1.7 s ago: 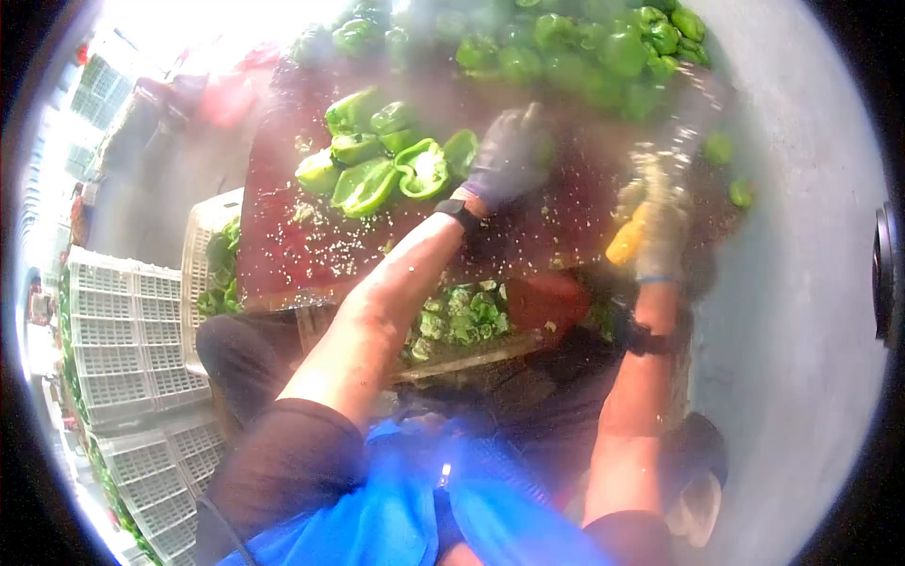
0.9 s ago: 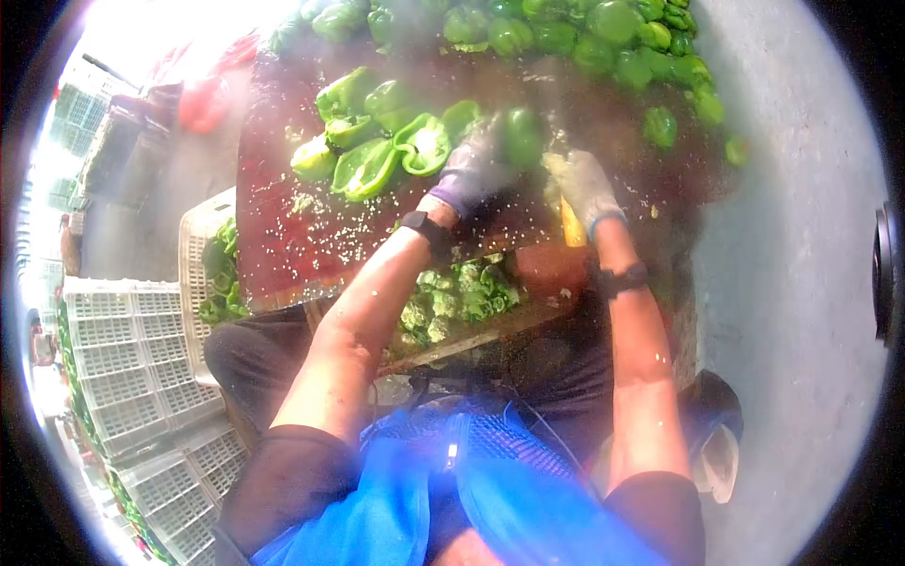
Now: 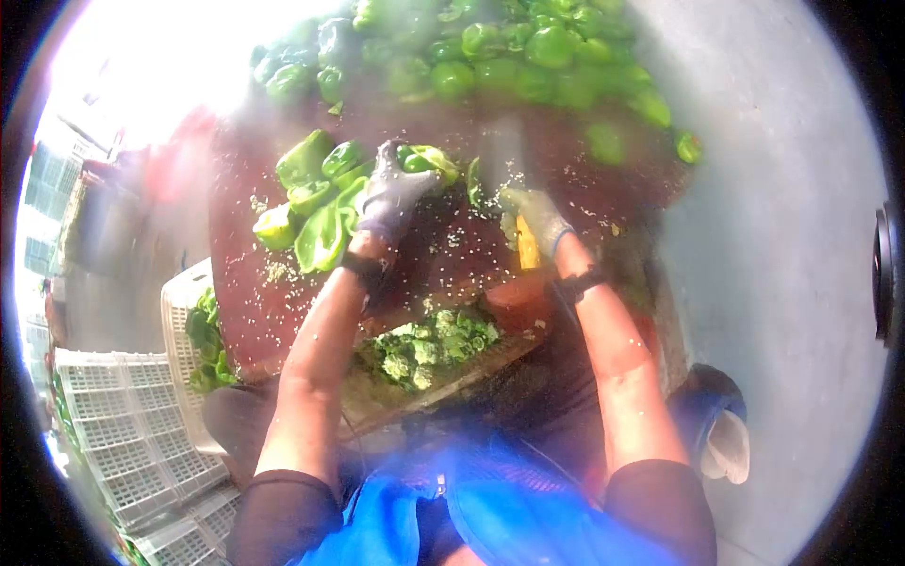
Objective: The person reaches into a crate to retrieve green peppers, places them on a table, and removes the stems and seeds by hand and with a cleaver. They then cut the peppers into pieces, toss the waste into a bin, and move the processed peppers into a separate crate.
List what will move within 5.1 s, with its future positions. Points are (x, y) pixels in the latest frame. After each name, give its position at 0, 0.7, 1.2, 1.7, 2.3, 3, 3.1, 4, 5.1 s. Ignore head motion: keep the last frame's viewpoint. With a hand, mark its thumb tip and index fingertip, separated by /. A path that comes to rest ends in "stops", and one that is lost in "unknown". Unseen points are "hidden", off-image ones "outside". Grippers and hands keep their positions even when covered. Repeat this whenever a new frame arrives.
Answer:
cleaver with yellow handle: (509, 181) (608, 146) (611, 136) (601, 151) (528, 197) (540, 181) (539, 179) (562, 151) (466, 272)
green bell pepper: hidden hidden (496, 63) (503, 156) (511, 171) (498, 176) stops
green bell pepper: hidden hidden hidden hidden hidden hidden hidden (488, 98) (435, 244)
left hand: (442, 178)/(409, 147) (474, 109)/(467, 109) (501, 51)/(495, 47) (496, 171)/(485, 134) (484, 188)/(476, 155) (479, 123)/(470, 110) (475, 96)/(463, 87) (497, 110)/(467, 68) (434, 280)/(404, 221)
right hand: (504, 192)/(505, 208) (605, 151)/(595, 156) (607, 153)/(597, 164) (597, 165)/(591, 179) (529, 202)/(533, 213) (540, 193)/(534, 205) (540, 193)/(533, 206) (564, 168)/(555, 182) (465, 292)/(471, 302)

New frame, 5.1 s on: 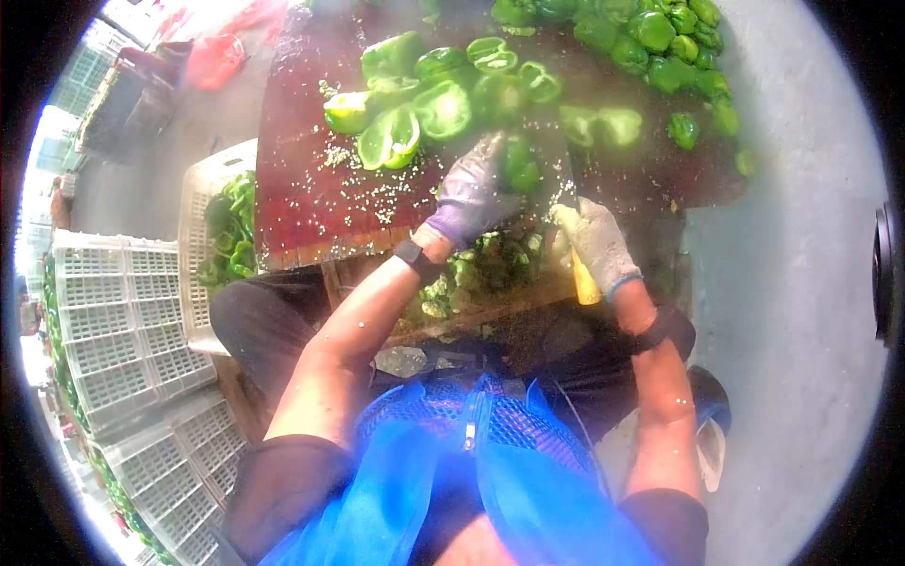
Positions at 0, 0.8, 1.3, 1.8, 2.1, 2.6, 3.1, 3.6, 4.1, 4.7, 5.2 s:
cleaver with yellow handle: (560, 191) (557, 151) (712, 154) (721, 150) (723, 144) (707, 159) (638, 153) (611, 169) (589, 140) (619, 155) (712, 157)
green bell pepper: (600, 127) (600, 127) (607, 119) (564, 82) (564, 82) (564, 82) (564, 82) (564, 82) (564, 82) (564, 82) hidden
green bell pepper: (518, 164) (490, 132) (455, 119) stops
large green bell pepper: hidden hidden hidden hidden (651, 40) (648, 35) (579, 144) (580, 138) (564, 133) (568, 120) (611, 142)
left hand: (517, 194)/(506, 129) (493, 126)/(467, 120) (609, 141)/(633, 132) (659, 42)/(647, 18) (654, 47)/(658, 24) (651, 44)/(635, 22) (586, 128)/(563, 119) (589, 143)/(574, 106) (575, 139)/(561, 117) (555, 139)/(560, 104) (585, 87)/(577, 81)
right hand: (557, 209)/(556, 222) (563, 156)/(558, 169) (714, 156)/(699, 157) (719, 162)/(704, 166) (724, 161)/(706, 167) (705, 162)/(692, 170) (638, 176)/(629, 181) (609, 181)/(602, 194) (587, 159)/(589, 176) (619, 159)/(612, 170) (711, 165)/(696, 171)

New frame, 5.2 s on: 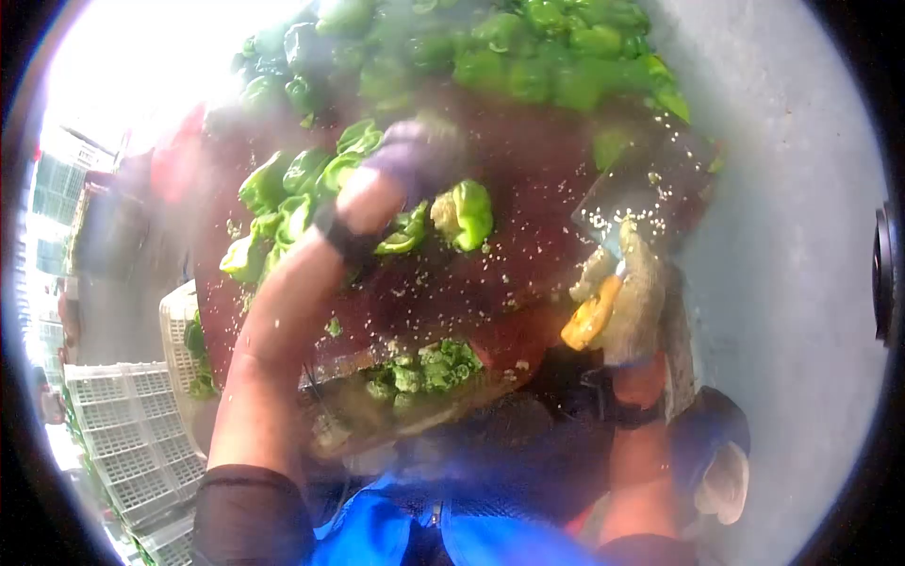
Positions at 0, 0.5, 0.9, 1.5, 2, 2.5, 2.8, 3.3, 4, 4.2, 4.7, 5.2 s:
cleaver with yellow handle: (633, 215) (654, 206) (618, 200) (545, 188) (560, 203) (580, 199) (659, 183) (702, 193) (275, 345) (261, 354) (271, 352) (233, 356)
green bell pepper: hidden (542, 85) (519, 132) (516, 143) (523, 154) (505, 152) (504, 155) (472, 161) stops
small green bell pepper: (611, 149) (611, 149) (611, 149) (611, 149) (611, 149) (611, 149) (611, 149) (627, 144) (267, 360) (259, 346) (246, 346) (245, 346)
left hand: (454, 162)/(446, 155) (556, 86)/(539, 74) (494, 149)/(482, 134) (480, 155)/(474, 140) (517, 162)/(510, 140) (477, 174)/(493, 154) (519, 146)/(524, 128) (632, 166)/(647, 130) (266, 376)/(249, 346) (260, 361)/(241, 335) (231, 358)/(231, 342) (233, 360)/(234, 351)
right hand: (633, 230)/(610, 244) (651, 230)/(628, 252) (610, 221)/(600, 241) (534, 193)/(546, 202) (555, 213)/(554, 232) (573, 209)/(563, 232) (652, 195)/(638, 209) (688, 199)/(670, 218) (304, 385)/(316, 383) (287, 383)/(301, 375) (279, 368)/(293, 367) (239, 377)/(255, 367)

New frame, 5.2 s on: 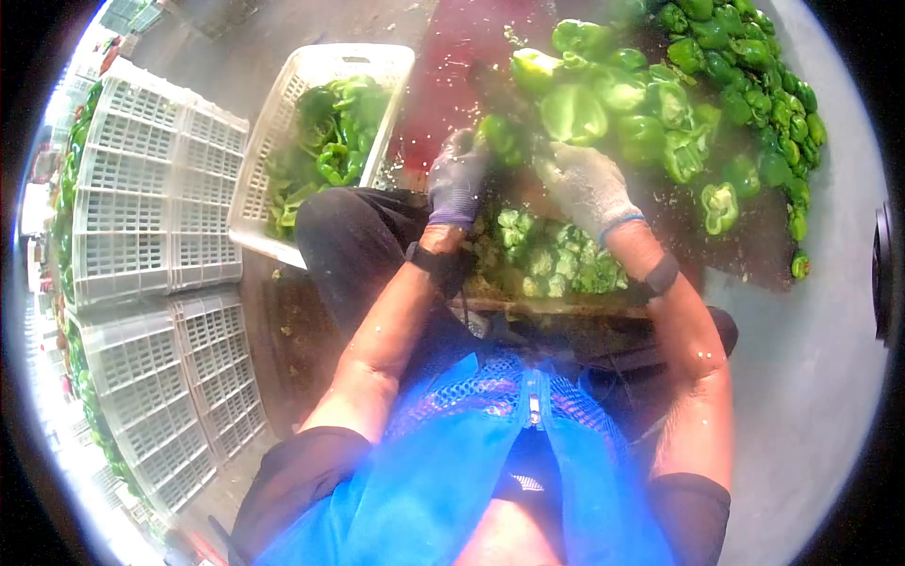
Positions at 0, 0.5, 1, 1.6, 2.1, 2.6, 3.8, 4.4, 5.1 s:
cleaver with yellow handle: (540, 139) (535, 105) (557, 148) (735, 172) (562, 181) (548, 168) (752, 219) (744, 212) (744, 212)
small green bell pepper: (501, 139) (504, 137) (500, 145) (505, 146) (500, 145) (500, 142) (521, 126) (522, 127) (499, 131)
left hand: (489, 141)/(471, 134) (514, 153)/(481, 137) (503, 162)/(476, 140) (500, 169)/(491, 117) (496, 162)/(475, 137) (507, 163)/(489, 138) (493, 140)/(502, 140) (517, 174)/(520, 158) (504, 173)/(501, 155)
right hand: (541, 163)/(551, 165) (552, 145)/(563, 149) (556, 151)/(561, 165) (719, 193)/(702, 190) (568, 201)/(569, 193) (548, 185)/(558, 188) (761, 218)/(743, 218) (752, 205)/(744, 200) (480, 159)/(476, 140)

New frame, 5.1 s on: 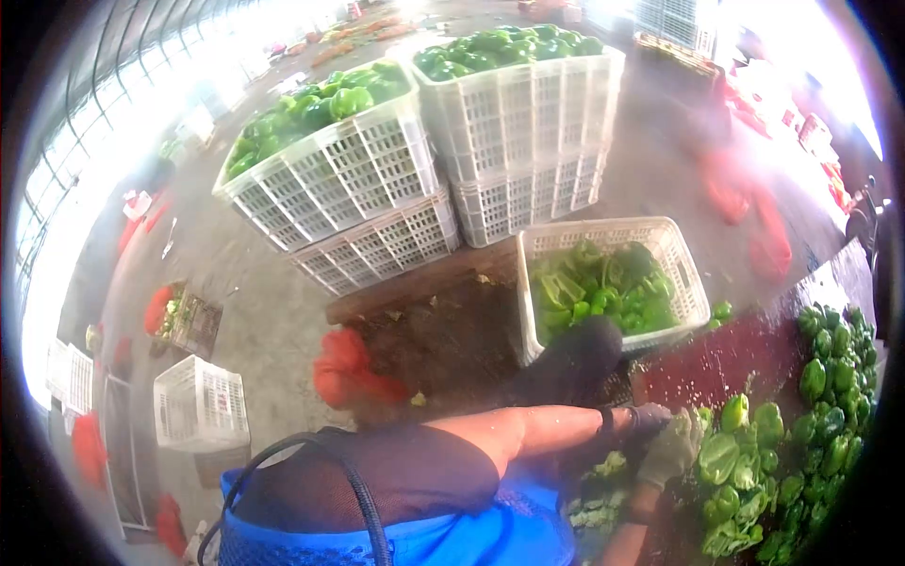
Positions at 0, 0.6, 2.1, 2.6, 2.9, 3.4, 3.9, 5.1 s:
small green bell pepper: (696, 422) (695, 429) (677, 430) (686, 429) (680, 435) (689, 432) (710, 427) hidden
left hand: (660, 440)/(670, 430) (682, 416)/(678, 419) (671, 416)/(685, 414) (699, 411)/(696, 418) (683, 425)/(694, 422) (654, 469)/(664, 452) (705, 416)/(710, 410) (711, 386)/(713, 383)
right hand: (682, 424)/(690, 414) (697, 447)/(706, 435) (681, 433)/(689, 419) (702, 424)/(714, 412) (711, 429)/(717, 421) (712, 437)/(719, 428) (731, 427)/(735, 415) (706, 479)/(705, 469)

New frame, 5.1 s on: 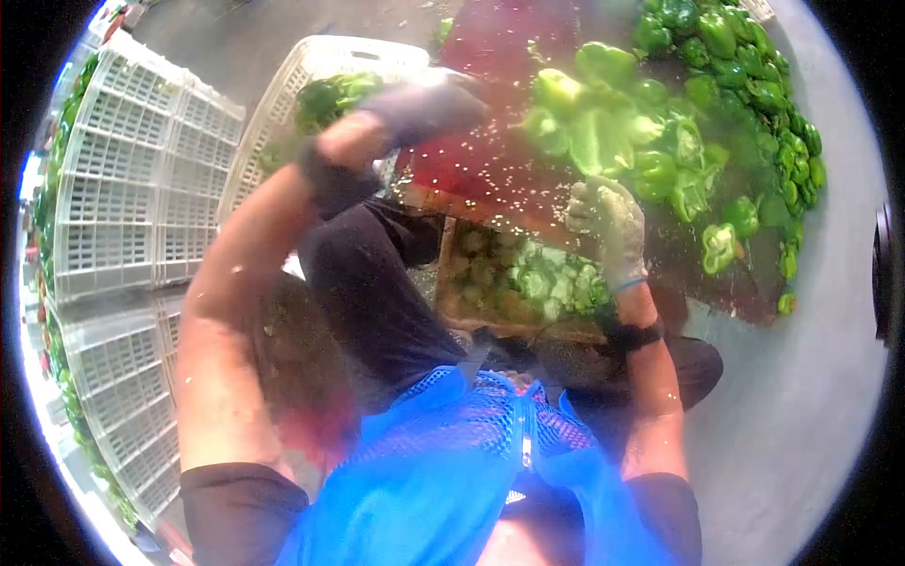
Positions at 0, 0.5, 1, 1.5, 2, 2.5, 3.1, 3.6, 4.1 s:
green bell pepper half: (546, 130) (562, 132) (553, 152) (552, 166) (577, 215) (620, 244) (596, 233) (612, 210) (624, 221)
left hand: (483, 122)/(482, 113) (566, 125)/(559, 120) (551, 149)/(547, 137) (495, 140)/(507, 123) (548, 194)/(556, 171) (532, 273)/(537, 245) (594, 235)/(593, 221) (545, 293)/(545, 285) (579, 95)/(572, 83)
right hand: (606, 189)/(593, 178) (605, 199)/(596, 184) (553, 165)/(554, 158) (564, 164)/(554, 155) (590, 228)/(594, 198) (632, 259)/(639, 225) (615, 248)/(615, 223) (633, 231)/(636, 198) (642, 231)/(634, 212)

